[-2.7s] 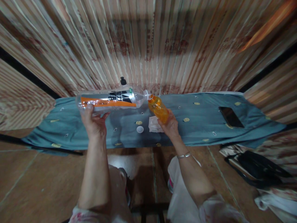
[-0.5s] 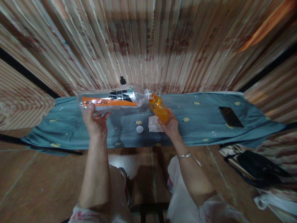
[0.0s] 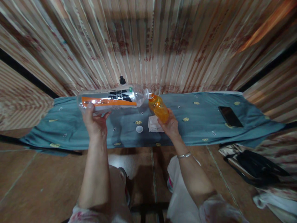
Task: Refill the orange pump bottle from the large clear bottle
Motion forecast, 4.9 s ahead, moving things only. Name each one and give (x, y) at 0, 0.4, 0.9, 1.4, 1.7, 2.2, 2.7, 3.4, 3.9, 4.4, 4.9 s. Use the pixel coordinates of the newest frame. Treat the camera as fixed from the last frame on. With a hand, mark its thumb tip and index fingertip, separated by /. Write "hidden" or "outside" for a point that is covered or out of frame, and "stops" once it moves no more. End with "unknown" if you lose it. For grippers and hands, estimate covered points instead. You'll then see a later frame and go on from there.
large clear bottle with orange and black label: (114, 99) (114, 99) (116, 99) (120, 98) (121, 97) (118, 97) stops
left hand: (92, 104)/(92, 101) (93, 105)/(92, 100) (96, 104)/(98, 101) (100, 103)/(102, 101) (100, 102)/(99, 100) (98, 102)/(95, 100) (94, 101)/(92, 99) (96, 102)/(93, 99) stops

